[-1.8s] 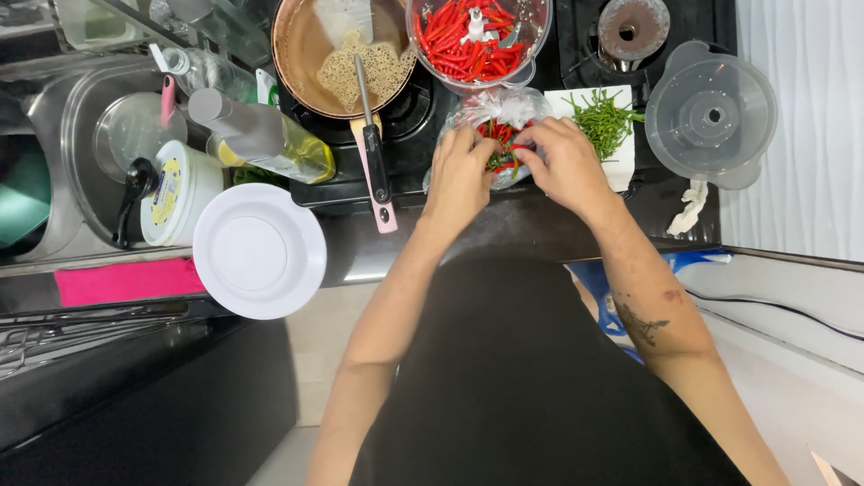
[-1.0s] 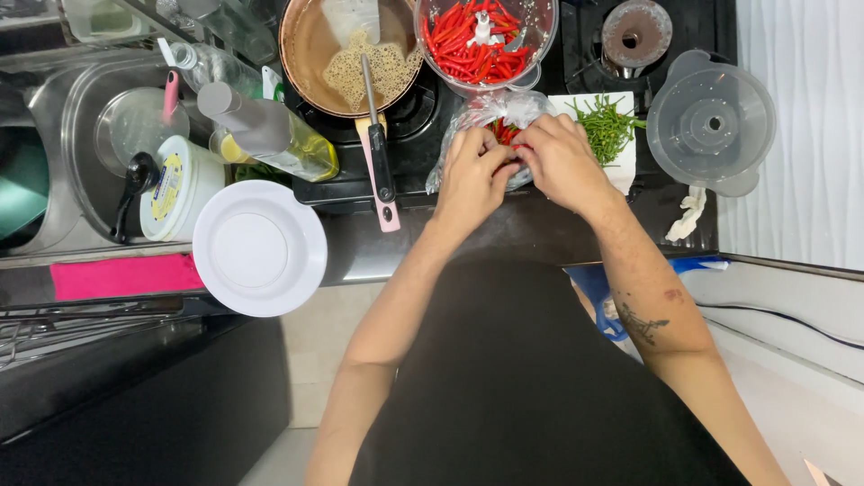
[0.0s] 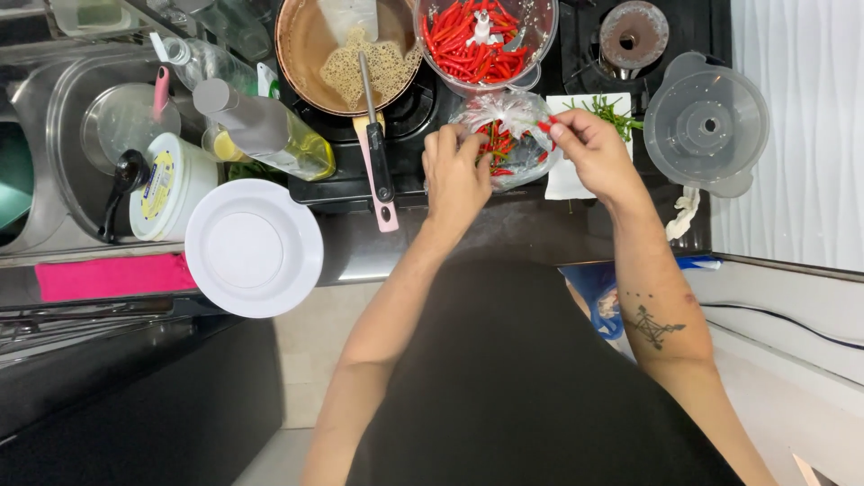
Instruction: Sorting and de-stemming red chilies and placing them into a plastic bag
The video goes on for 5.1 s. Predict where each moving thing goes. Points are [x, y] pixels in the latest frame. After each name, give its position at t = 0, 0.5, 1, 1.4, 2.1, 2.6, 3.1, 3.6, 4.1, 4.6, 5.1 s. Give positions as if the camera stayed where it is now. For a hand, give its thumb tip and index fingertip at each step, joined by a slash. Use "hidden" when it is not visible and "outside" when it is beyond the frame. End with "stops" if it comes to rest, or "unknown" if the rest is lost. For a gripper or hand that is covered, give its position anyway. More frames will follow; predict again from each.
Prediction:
red chili: [547, 127] [514, 140] [503, 143] [513, 146] [529, 149] [509, 149] [537, 151] [541, 159] [496, 38] hidden hidden
red chili: hidden hidden hidden hidden hidden hidden hidden hidden hidden [509, 77] [545, 122]
left hand: [487, 159]/[483, 148] [509, 124]/[513, 126] [496, 117]/[503, 117] [510, 123]/[519, 119] [517, 132]/[525, 129] [502, 124]/[508, 123] [548, 163]/[545, 142] [541, 167]/[550, 159] [502, 42]/[487, 11] [491, 85]/[509, 47] [536, 127]/[550, 91]
right hand: [554, 127]/[547, 127] [514, 151]/[507, 142] [530, 141]/[529, 135] [507, 147]/[517, 131] [544, 135]/[546, 129] [604, 153]/[604, 147] [552, 136]/[552, 131] [564, 144]/[556, 153] [618, 120]/[613, 122] [596, 116]/[593, 104] [558, 110]/[556, 129]

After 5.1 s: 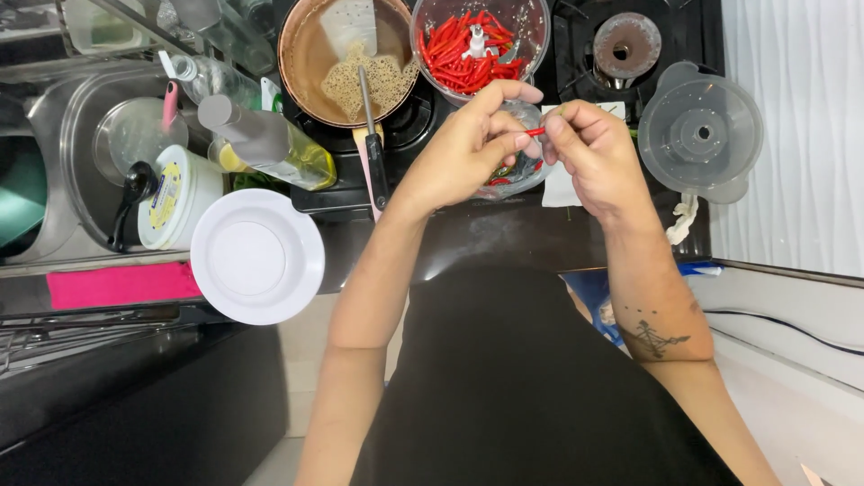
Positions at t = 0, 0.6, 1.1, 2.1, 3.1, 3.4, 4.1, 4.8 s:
clear plastic bag of chilies: [505, 155] [505, 155] [505, 155] [486, 151] [497, 146] [504, 147] [498, 145] [487, 147]
red chili: [535, 132] [563, 142] hidden hidden hidden hidden hidden hidden
left hand: [525, 137]/[538, 102] [552, 147]/[561, 141] [465, 68]/[483, 43] [468, 169]/[460, 135] [501, 152]/[499, 150] [497, 136]/[495, 136] [479, 132]/[487, 129] [493, 160]/[484, 128]
right hand: [548, 120]/[547, 138] [580, 136]/[575, 143] [616, 136]/[612, 124] [503, 163]/[504, 147] [525, 136]/[527, 131] [556, 122]/[553, 126] [513, 143]/[497, 136] [515, 133]/[518, 120]

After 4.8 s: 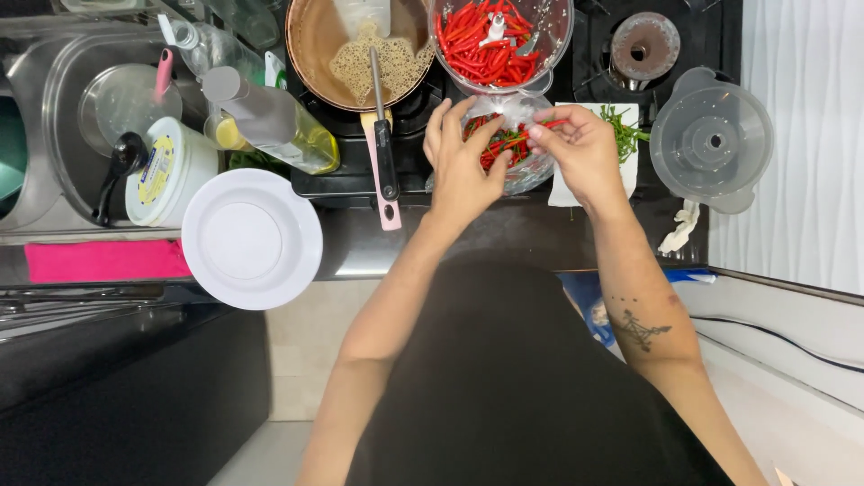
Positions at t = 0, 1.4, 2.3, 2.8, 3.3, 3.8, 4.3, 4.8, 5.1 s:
red chili: [545, 127] [528, 141] [546, 131] [497, 114] [548, 154] hidden hidden hidden hidden
left hand: [507, 156]/[501, 122] [514, 139]/[518, 131] [542, 126]/[543, 124] [493, 119]/[500, 110] [541, 159]/[549, 157] [479, 62]/[488, 26] [473, 148]/[464, 131] [474, 154]/[468, 125] [518, 144]/[519, 129]
right hand: [532, 129]/[535, 116] [547, 134]/[538, 136] [564, 131]/[559, 124] [604, 139]/[609, 123] [562, 138]/[553, 147] [613, 140]/[613, 123] [488, 136]/[485, 134] [507, 139]/[507, 131] [523, 128]/[527, 113]

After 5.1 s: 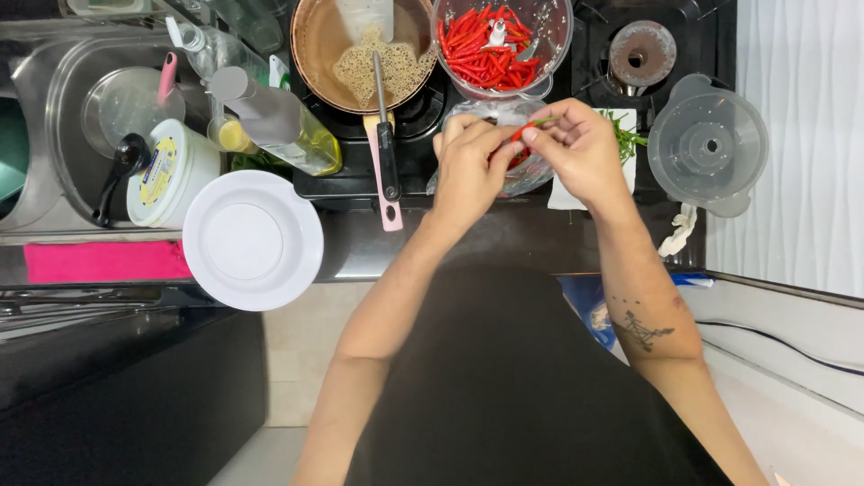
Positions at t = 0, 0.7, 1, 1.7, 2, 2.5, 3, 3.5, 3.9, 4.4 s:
left hand: [522, 147]/[523, 132] [488, 61]/[488, 37] [485, 102]/[496, 91] [456, 192]/[456, 202] [468, 186]/[467, 173] [458, 181]/[450, 167] [454, 192]/[454, 157] [463, 184]/[457, 161] [464, 198]/[462, 165] [451, 173]/[453, 156]
right hand: [526, 131]/[531, 117] [621, 125]/[613, 118] [598, 130]/[597, 118] [482, 201]/[467, 162] [479, 184]/[474, 162] [494, 155]/[489, 146] [480, 161]/[481, 149] [486, 185]/[474, 166] [484, 158]/[478, 139] [483, 160]/[469, 144]

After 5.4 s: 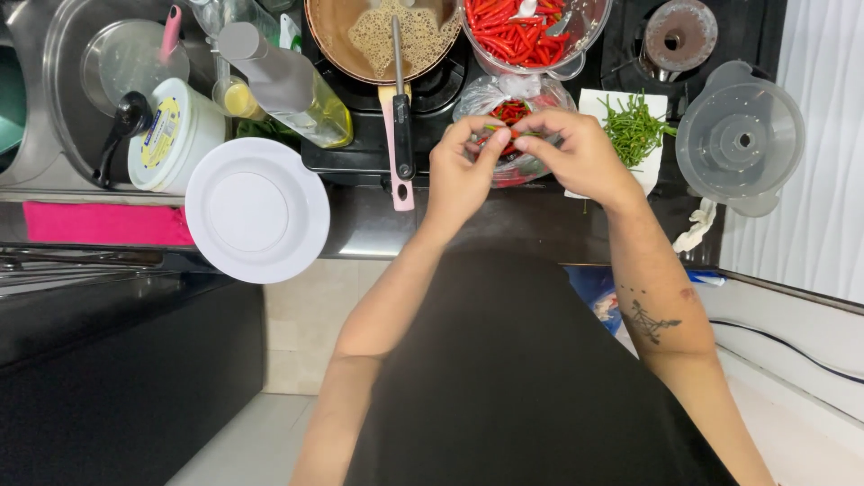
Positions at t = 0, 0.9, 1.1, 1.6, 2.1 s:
red chili: [510, 132] [526, 60] [522, 24] hidden hidden
left hand: [510, 132]/[505, 121] [527, 69]/[526, 54] [522, 32]/[526, 16] [499, 132]/[498, 129] [508, 154]/[506, 153]
right hand: [516, 142]/[512, 131] [645, 119]/[639, 114] [658, 135]/[649, 118] [535, 141]/[533, 136] [532, 156]/[533, 141]

